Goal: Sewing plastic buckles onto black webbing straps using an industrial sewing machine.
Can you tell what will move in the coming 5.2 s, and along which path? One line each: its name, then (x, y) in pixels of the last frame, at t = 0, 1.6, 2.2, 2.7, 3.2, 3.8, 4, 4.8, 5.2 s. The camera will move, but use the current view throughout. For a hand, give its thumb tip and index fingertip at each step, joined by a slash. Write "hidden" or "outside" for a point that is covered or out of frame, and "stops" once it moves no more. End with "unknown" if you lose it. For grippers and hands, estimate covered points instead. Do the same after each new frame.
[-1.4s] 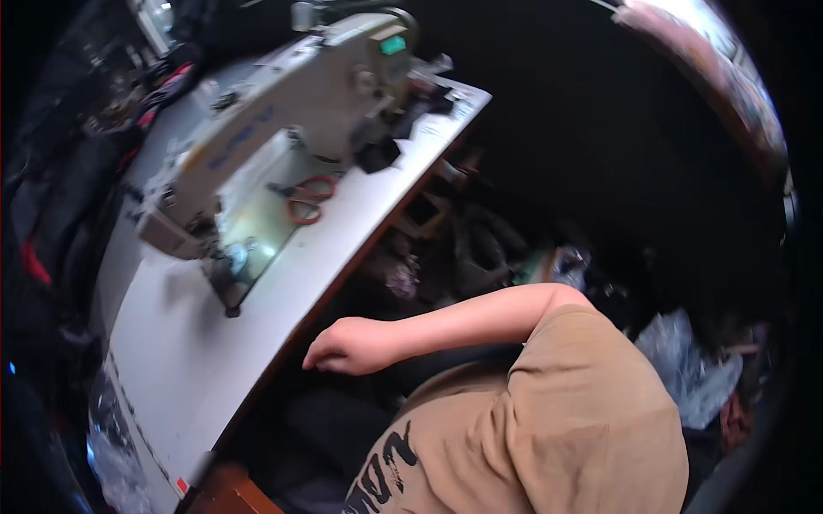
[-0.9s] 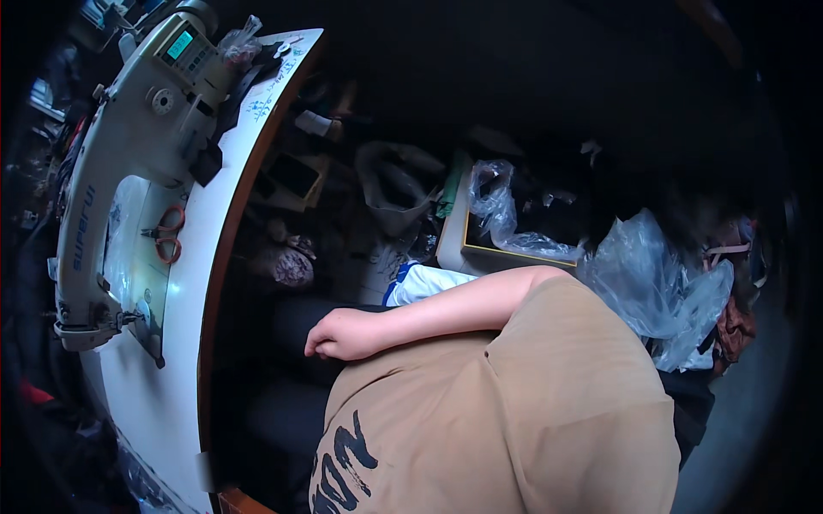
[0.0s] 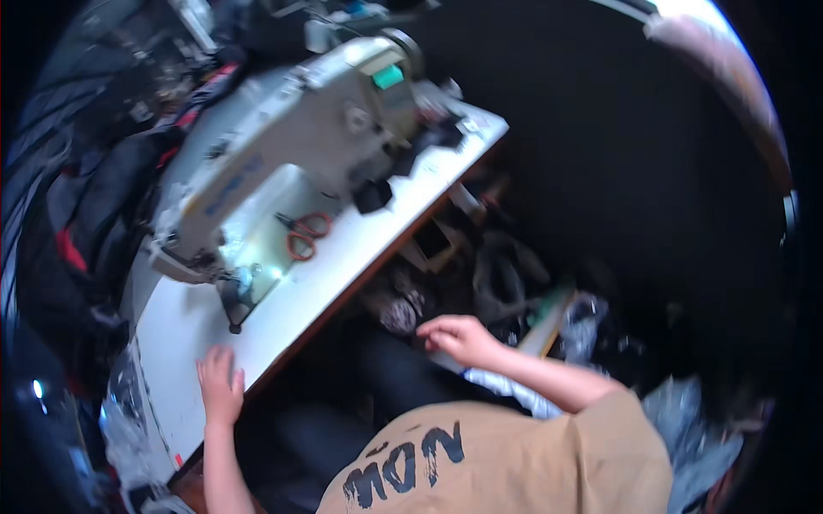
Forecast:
clear bag of black straps: hidden (498, 349) (479, 323) (481, 297) (410, 340) (272, 382) (235, 418) (195, 382) (178, 381)
left hand: (239, 379)/(232, 359) (196, 380)/(193, 366) (203, 369)/(199, 358) (198, 359)/(195, 348) (303, 411)/(336, 393) (300, 448)/(300, 419) (218, 460)/(224, 421) (153, 393)/(156, 390) (198, 374)/(184, 370)
right hand: (433, 335)/(419, 333) (478, 343)/(480, 351) (462, 316)/(464, 330) (445, 289)/(449, 311) (322, 393)/(339, 404) (229, 511)/(243, 487) (229, 463)/(235, 451) (227, 344)/(229, 340) (228, 342)/(230, 338)

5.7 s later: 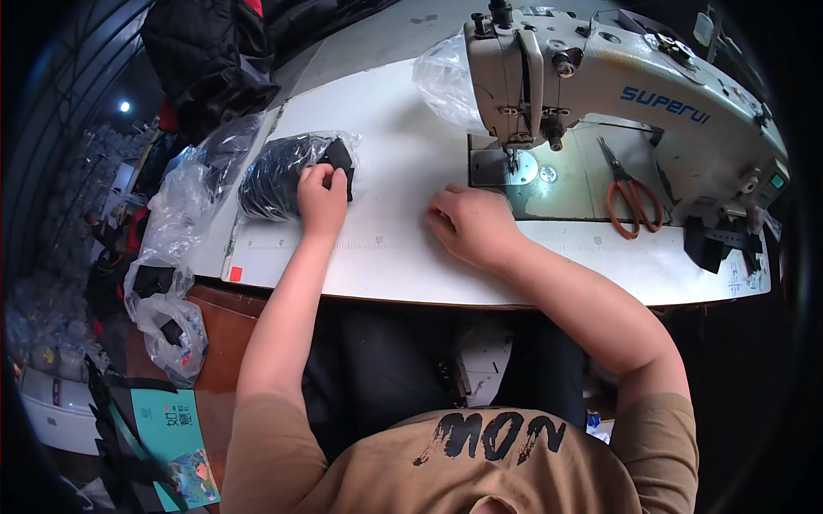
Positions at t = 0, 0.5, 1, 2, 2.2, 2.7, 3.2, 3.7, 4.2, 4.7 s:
clear bag of black straps: (291, 177) (293, 173) (301, 175) (290, 166) (272, 191) stops
large translucent plastic bag: (445, 84) (445, 84) (445, 84) (445, 84) (445, 84) (445, 84) (445, 84) (428, 53) (320, 43) (150, 215)
left hand: (346, 172)/(339, 176) (334, 197)/(318, 171) (242, 155)/(237, 158) (229, 115)/(233, 129) (214, 162)/(201, 172) (347, 177)/(316, 149) (327, 187)/(324, 171) (409, 59)/(401, 62) (169, 9)/outside (143, 199)/(135, 198)
right hand: (438, 217)/(439, 213) (430, 234)/(425, 217) (430, 210)/(434, 178) (446, 217)/(446, 187) (428, 214)/(428, 185) (438, 214)/(438, 185) (433, 218)/(434, 189) (435, 218)/(433, 191) (440, 218)/(436, 188) (450, 214)/(444, 183)

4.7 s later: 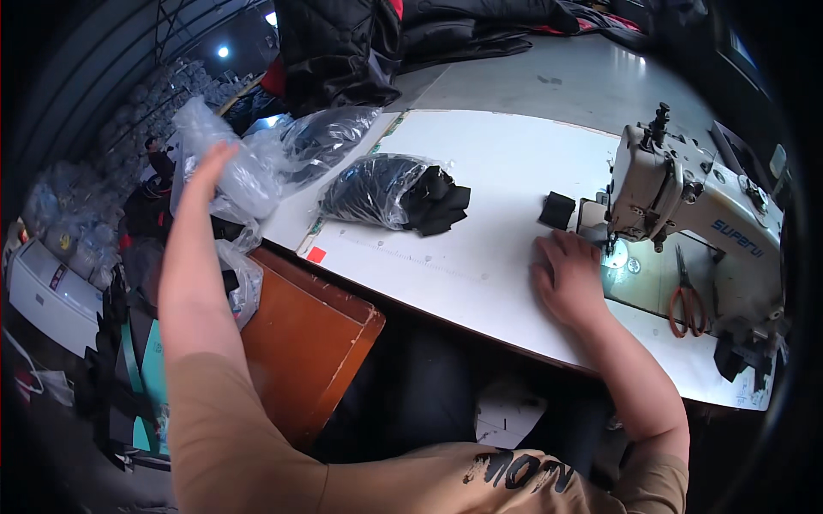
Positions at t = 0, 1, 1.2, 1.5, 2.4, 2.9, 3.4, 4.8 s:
clear bag of black straps: (379, 193) (366, 188) (362, 187) (365, 187) (356, 186) (364, 191) stops
left hand: (229, 145)/(217, 141) (432, 192)/(425, 181) (443, 192)/(424, 163) (418, 193)/(424, 174) (408, 179)/(411, 175) (458, 227)/(457, 191) (553, 216)/(548, 195) (541, 217)/(545, 202)
right hand: (538, 271)/(541, 241) (534, 268)/(538, 240) (532, 268)/(537, 241) (531, 268)/(537, 241) (532, 270)/(536, 245) (538, 271)/(533, 260) (654, 326)/(655, 300) (649, 154)/(657, 141)

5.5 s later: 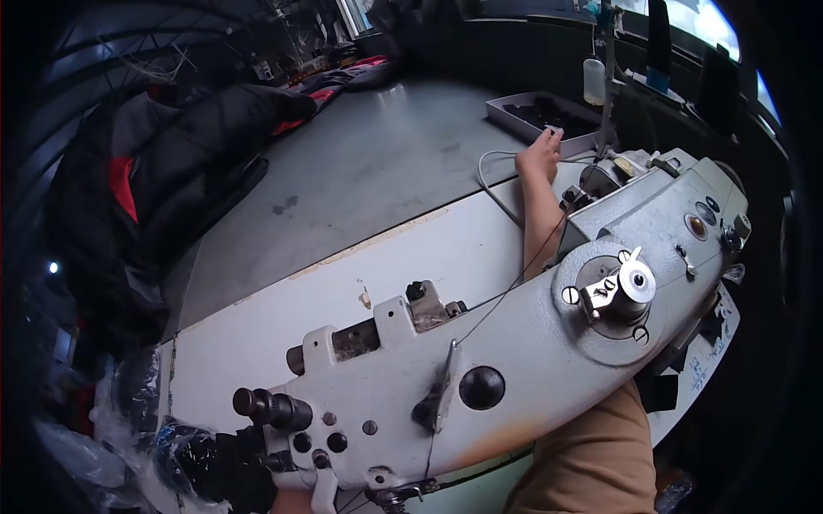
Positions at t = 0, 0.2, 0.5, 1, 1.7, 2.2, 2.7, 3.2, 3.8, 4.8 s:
small folded black webbing piece: hidden hidden hidden (325, 411) (283, 360) hidden hidden hidden hidden hidden
white box of black straps: (549, 120) (545, 119) (516, 128) (310, 223) (269, 360) stops
black webbing strap with buckle: hidden hidden hidden hidden hidden hidden (267, 448) (266, 460) outside outside
left hand: (279, 438)/(314, 433) (273, 439)/(310, 431) (289, 455)/(309, 444) (320, 413)/(312, 397) (273, 374)/(273, 345) (358, 417)/(344, 425) (258, 443)/(240, 431) (251, 459)/(237, 455) outside outside
right hand: (529, 149)/(548, 132) (531, 150)/(544, 136) (501, 144)/(501, 147) (354, 238)/(362, 236) (495, 384)/(480, 362) (461, 421)/(449, 419) (454, 419)/(444, 416) (448, 421)/(439, 417) outside outside

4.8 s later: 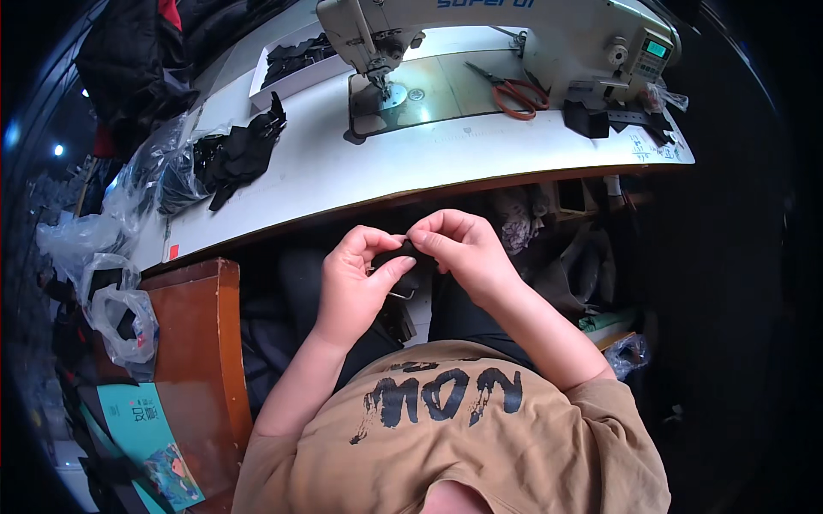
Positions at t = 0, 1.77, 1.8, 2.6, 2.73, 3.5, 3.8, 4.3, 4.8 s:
black webbing strap with buckle: (397, 258) (396, 271) (395, 271) (386, 122) (387, 125) (386, 124) (381, 122) (381, 113) (378, 106)
left hand: (406, 260)/(396, 246) (401, 247)/(391, 248) (401, 248)/(391, 248) (384, 111)/(380, 107) (385, 119)/(384, 113) (383, 134)/(390, 122) (376, 130)/(388, 117) stops
right hand: (415, 234)/(412, 237) (412, 243)/(411, 242) (412, 243)/(411, 241) (398, 120)/(405, 124) (402, 121)/(409, 130) (408, 143)/(401, 129) (407, 139)/(395, 122) (410, 141)/(395, 116) (411, 140)/(394, 111)

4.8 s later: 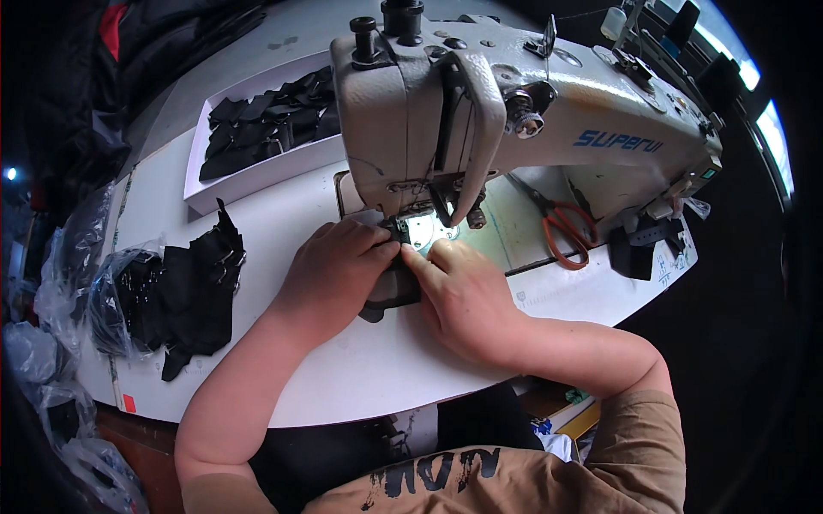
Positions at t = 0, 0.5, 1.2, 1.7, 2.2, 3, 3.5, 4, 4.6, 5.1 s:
black webbing strap with buckle: (392, 247) (392, 242) (367, 223) stops
black webbing strap with buckle: hidden hidden hidden (188, 301) (222, 277) (307, 263) (405, 276) (427, 286) (407, 293) (406, 291)
left hand: (374, 266)/(389, 248) (376, 274)/(391, 262) (372, 265)/(384, 241) (250, 201)/(251, 198) (230, 234)/(220, 222) (279, 205)/(274, 207) (354, 261)/(345, 261) (380, 287)/(361, 262) (386, 283)/(373, 276) (371, 264)/(371, 267)
right hand: (432, 288)/(408, 246) (439, 291)/(414, 250) (437, 284)/(409, 238) (447, 263)/(425, 255) (438, 258)/(420, 257) (420, 264)/(406, 257) (407, 264)/(394, 246) (415, 280)/(403, 265) (418, 287)/(428, 274) (424, 280)/(441, 268)

